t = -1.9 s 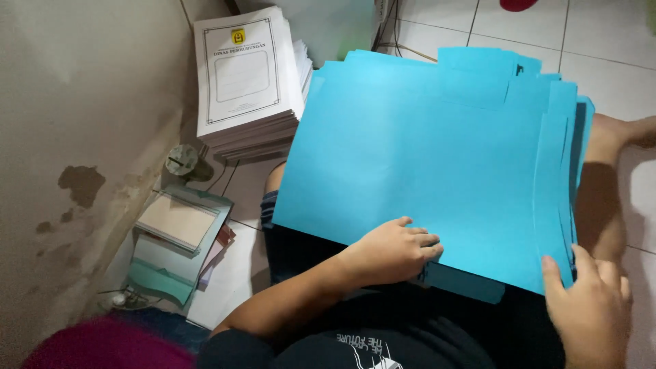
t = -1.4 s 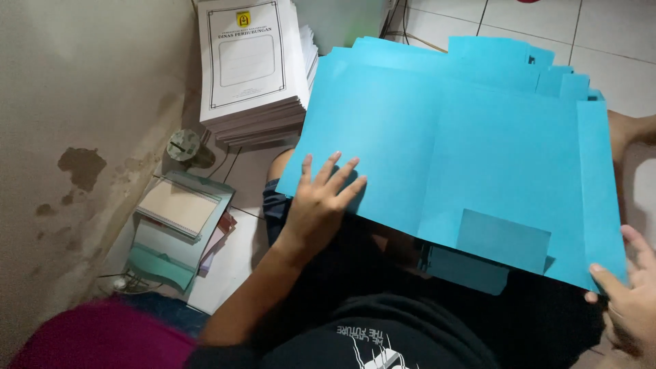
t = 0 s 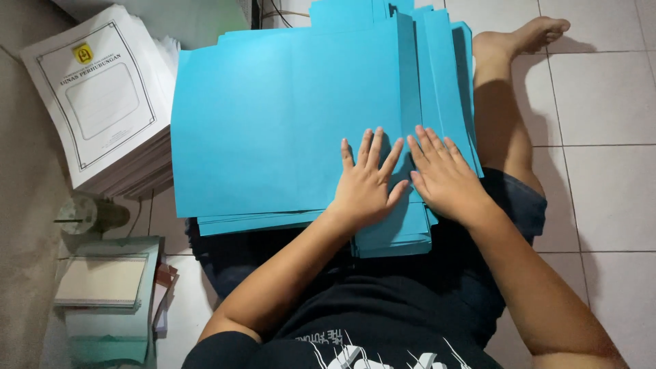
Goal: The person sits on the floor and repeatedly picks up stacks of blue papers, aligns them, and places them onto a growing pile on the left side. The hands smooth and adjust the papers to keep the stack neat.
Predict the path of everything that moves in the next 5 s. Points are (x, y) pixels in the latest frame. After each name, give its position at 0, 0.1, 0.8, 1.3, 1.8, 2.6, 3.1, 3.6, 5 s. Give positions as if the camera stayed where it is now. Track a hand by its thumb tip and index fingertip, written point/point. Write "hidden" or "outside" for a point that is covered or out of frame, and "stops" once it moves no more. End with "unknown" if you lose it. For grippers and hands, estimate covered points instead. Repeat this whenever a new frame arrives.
blue paper folder: (297, 123) (298, 123) (299, 132) (299, 129) (296, 128) (296, 126) (295, 127) (348, 188) (339, 126)
left hand: (405, 183)/(401, 142) (410, 190)/(407, 151) (412, 199)/(406, 157) (410, 194)/(405, 152) (409, 192)/(403, 152) (410, 191)/(403, 148) (421, 202)/(408, 171) (306, 296)/(325, 272) (328, 142)/(315, 128)
right hand: (413, 173)/(409, 139) (413, 176)/(412, 141) (400, 103)/(408, 68) (400, 119)/(408, 85) (399, 132)/(407, 96) (393, 83)/(402, 51) (486, 55)/(466, 41) (538, 112)/(533, 97) (330, 136)/(322, 106)

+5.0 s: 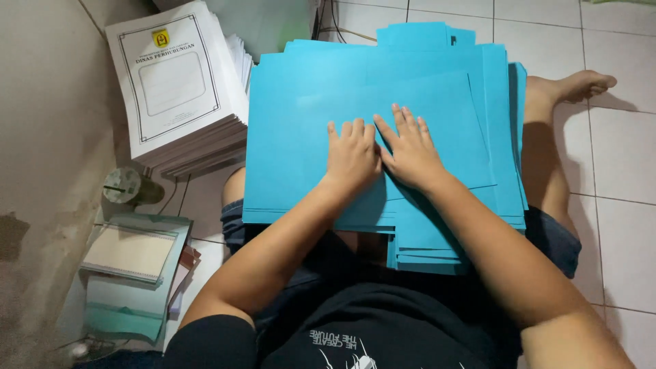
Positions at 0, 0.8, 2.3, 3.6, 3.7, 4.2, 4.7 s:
left hand: (378, 155)/(369, 139) (371, 135)/(360, 98) (354, 125)/(341, 100) (390, 164)/(380, 132) (364, 154)/(345, 126) (363, 160)/(343, 125) (366, 90)/(359, 66)
right hand: (380, 149)/(377, 120) (434, 106)/(455, 76) (444, 127)/(466, 99) (399, 177)/(408, 139) (416, 166)/(429, 129) (411, 98)/(431, 66) (439, 122)/(462, 90)

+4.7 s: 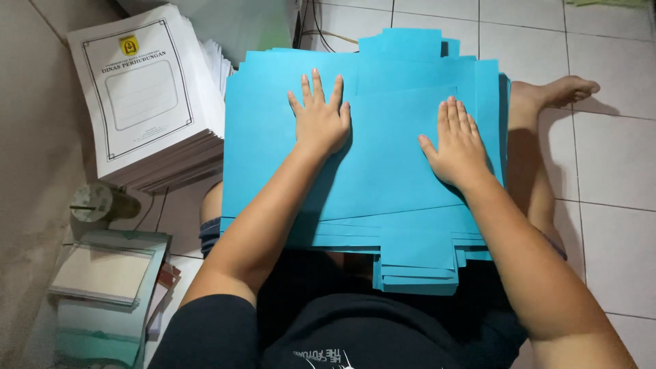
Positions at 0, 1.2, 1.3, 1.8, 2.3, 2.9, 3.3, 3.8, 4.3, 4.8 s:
blue paper folder: (381, 154) (369, 192) (361, 210) (182, 134) (113, 85) (122, 92) (118, 92) (132, 88) stops
blue paper folder: (364, 76) (364, 76) (364, 76) (364, 76) (364, 76) (364, 76) (364, 76) (364, 76) (380, 155) (363, 140)
left hand: (346, 103)/(339, 77) (353, 278)/(374, 226) (333, 279)/(358, 245) (123, 226)/(141, 229) (47, 126)/(34, 117) (117, 163)/(88, 147) (126, 163)/(88, 144) (370, 236)/(376, 221) (393, 265)/(395, 231) (384, 207)/(388, 202)
right hand: (422, 136)/(445, 102) (450, 158)/(455, 137) (464, 150)/(453, 136) (315, 173)/(309, 138) (189, 84)/(197, 85) (177, 117)/(189, 92) (167, 122)/(179, 89) (410, 216)/(406, 203) (420, 268)/(424, 231) (392, 219)/(405, 184)

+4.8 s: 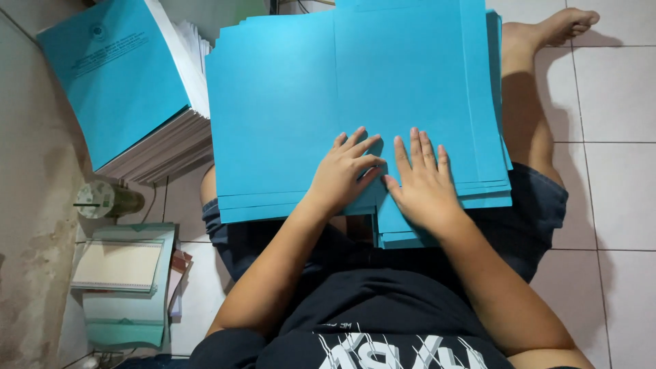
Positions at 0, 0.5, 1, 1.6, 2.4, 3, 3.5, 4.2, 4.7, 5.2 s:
blue paper folder: (348, 103) (351, 100) (352, 100) (351, 100) (347, 111) (348, 118) (290, 112) (292, 114) (290, 122) (290, 121)
left hand: (379, 170)/(382, 164) (375, 165)/(377, 163) (373, 166)/(380, 163) (374, 166)/(383, 160) (375, 178)/(376, 170) (374, 210)/(385, 197) (364, 207)/(376, 186) (372, 205)/(394, 183) (368, 211)/(394, 187) (370, 210)/(394, 185)
right hand: (387, 180)/(397, 143) (393, 169)/(405, 134) (410, 162)/(433, 128) (402, 164)/(421, 130) (533, 158)/(542, 136) (507, 179)/(512, 154) (415, 192)/(416, 150) (392, 153)/(403, 116) (390, 81)/(405, 46) (391, 75)/(405, 40)

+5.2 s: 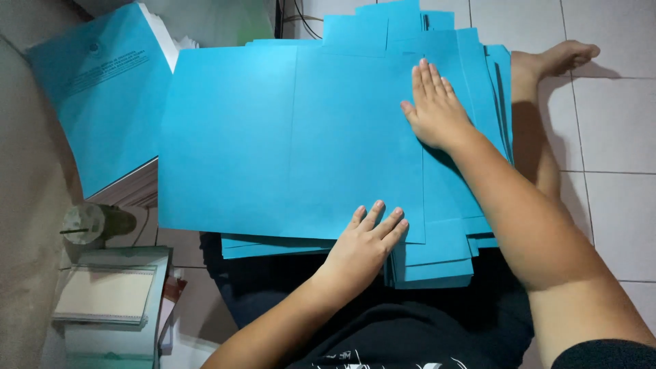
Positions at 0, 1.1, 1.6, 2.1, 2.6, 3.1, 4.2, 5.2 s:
blue paper folder: (293, 144) (294, 145) (386, 223) (383, 153) (366, 152) (365, 145) stops
left hand: (380, 246)/(407, 222) (401, 242)/(404, 224) (314, 356)/(338, 342) (246, 144)/(248, 125) (364, 196)/(333, 139) (337, 145)/(305, 112) (343, 180)/(315, 142) (326, 127)/(298, 97)
right hand: (402, 106)/(417, 72) (407, 91)/(419, 58) (538, 155)/(519, 133) (488, 129)/(490, 107) (430, 132)/(436, 104) (392, 112)/(402, 75) (422, 126)/(433, 88) (405, 126)/(424, 85)

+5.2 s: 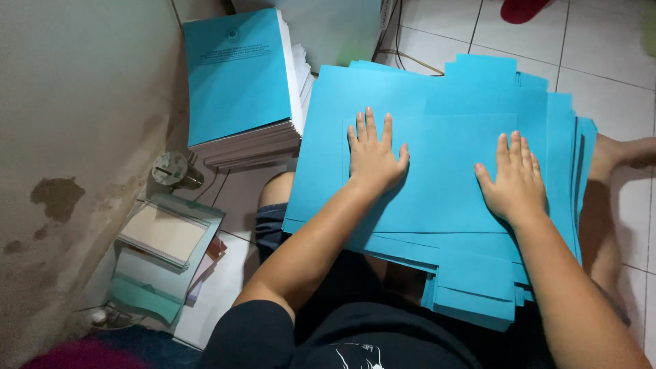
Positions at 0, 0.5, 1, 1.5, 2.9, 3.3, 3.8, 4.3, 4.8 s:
blue paper folder: (430, 172) (432, 174) (431, 173) (430, 173) (431, 172) (432, 189) (431, 185) (431, 177) (430, 180)
left hand: (405, 146)/(387, 114) (400, 185)/(377, 148) (406, 152)/(395, 121) (392, 146)/(375, 118) (403, 151)/(403, 123) (380, 183)/(365, 152) (409, 214)/(400, 178) (403, 172)/(386, 153) (393, 147)/(392, 123)
right hand: (478, 165)/(506, 135) (479, 165)/(506, 136) (428, 158)/(432, 129) (475, 146)/(493, 121) (405, 150)/(412, 119) (484, 169)/(505, 136) (470, 189)/(479, 164) (468, 210)/(489, 183) (400, 158)/(395, 133)

